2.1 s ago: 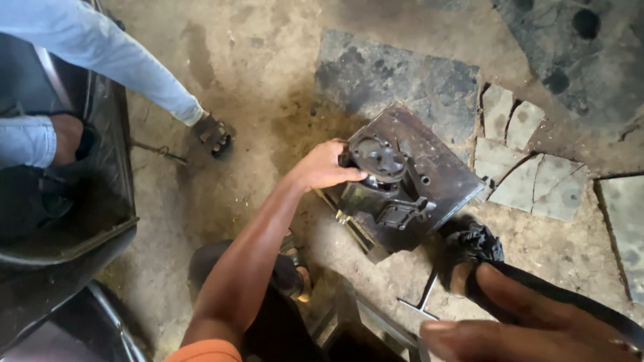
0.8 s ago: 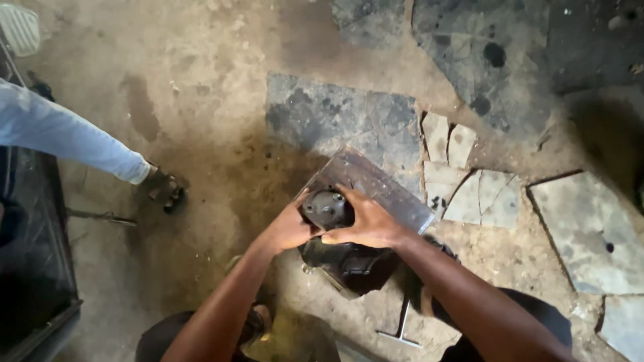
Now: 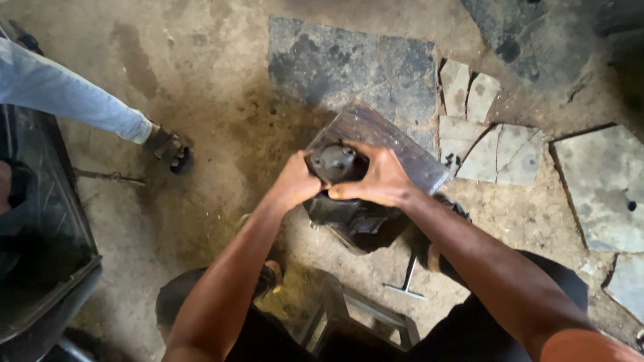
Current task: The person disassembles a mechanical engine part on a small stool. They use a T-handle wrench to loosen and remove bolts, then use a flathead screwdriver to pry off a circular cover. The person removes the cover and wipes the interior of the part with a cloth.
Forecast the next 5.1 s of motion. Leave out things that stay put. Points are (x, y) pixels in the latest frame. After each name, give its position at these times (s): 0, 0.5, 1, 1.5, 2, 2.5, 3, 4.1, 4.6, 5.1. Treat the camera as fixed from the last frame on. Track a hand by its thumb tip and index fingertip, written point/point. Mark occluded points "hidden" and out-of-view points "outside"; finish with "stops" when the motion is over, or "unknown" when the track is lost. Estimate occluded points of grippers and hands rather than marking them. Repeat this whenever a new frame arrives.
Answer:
round metal cover with attached shaft assembly: (335, 163) (335, 159) (336, 156) (347, 135) (403, 116) (460, 125) (426, 123) (404, 148) (410, 165) (429, 178)
left hand: (330, 180)/(333, 164) (336, 169)/(334, 153) (337, 170)/(326, 152) (354, 155)/(346, 126) (406, 140)/(407, 118) (438, 150)/(437, 127) (396, 152)/(405, 132) (377, 160)/(379, 157) (382, 173)/(384, 164) (404, 183)/(412, 155)
right hand: (336, 195)/(346, 143) (327, 190)/(342, 130) (334, 186)/(332, 138) (345, 173)/(344, 101) (386, 156)/(405, 84) (444, 160)/(449, 97) (407, 152)/(436, 91) (429, 139)/(424, 131) (426, 139)/(422, 128) (407, 140)/(411, 127)

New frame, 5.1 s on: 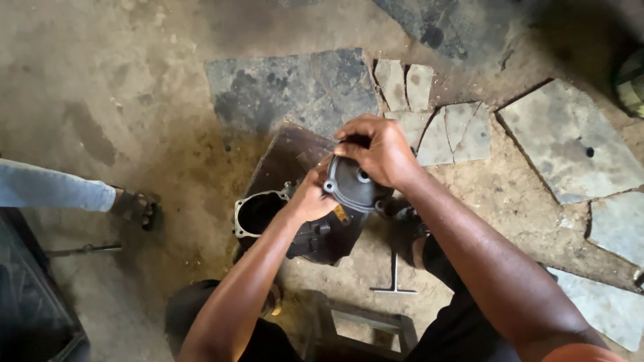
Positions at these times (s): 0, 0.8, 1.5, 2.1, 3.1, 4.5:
round metal cover with attached shaft assembly: (358, 181) (344, 165) (340, 161) (343, 165) (339, 161) (346, 150)
left hand: (352, 188)/(352, 160) (337, 186)/(336, 170) (337, 182)/(341, 173) (342, 186)/(337, 170) (336, 177)/(336, 162) (339, 166)/(342, 152)
right hand: (340, 148)/(340, 135) (369, 198)/(351, 127) (347, 212)/(362, 124) (353, 213)/(343, 113) (356, 197)/(339, 153) (348, 176)/(361, 110)

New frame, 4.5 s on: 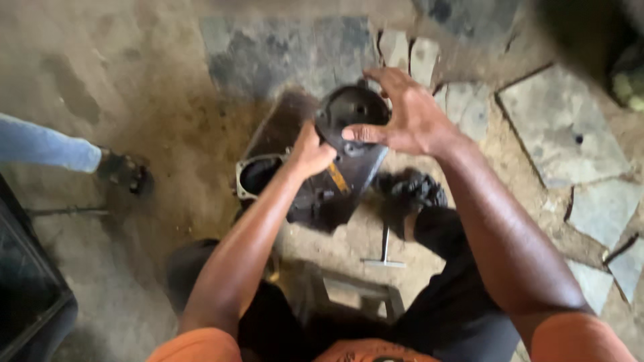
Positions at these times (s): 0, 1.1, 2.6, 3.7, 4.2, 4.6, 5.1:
left hand: (344, 135)/(348, 120) (349, 136)/(349, 122) (350, 145)/(350, 119) (347, 143)/(345, 124) (346, 147)/(349, 126) stops
right hand: (354, 145)/(372, 75) (354, 167)/(362, 74) (342, 165)/(367, 74) (376, 127)/(381, 81) (368, 168)/(360, 77) (340, 164)/(369, 82) (342, 161)/(378, 86)

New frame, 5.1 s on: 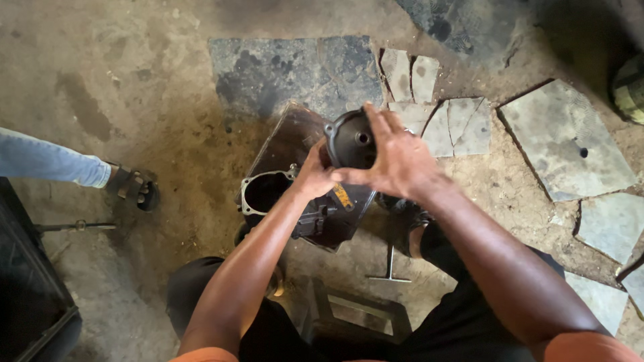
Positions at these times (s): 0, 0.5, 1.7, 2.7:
round metal cover with attached shaft assembly: (355, 141) (355, 140) (355, 140) (370, 126)
left hand: (349, 167)/(351, 141) (349, 165)/(350, 151) (354, 166)/(355, 139) (373, 163)/(345, 125)
right hand: (344, 179)/(376, 108) (367, 173)/(379, 96) (341, 172)/(358, 109) (360, 162)/(374, 88)

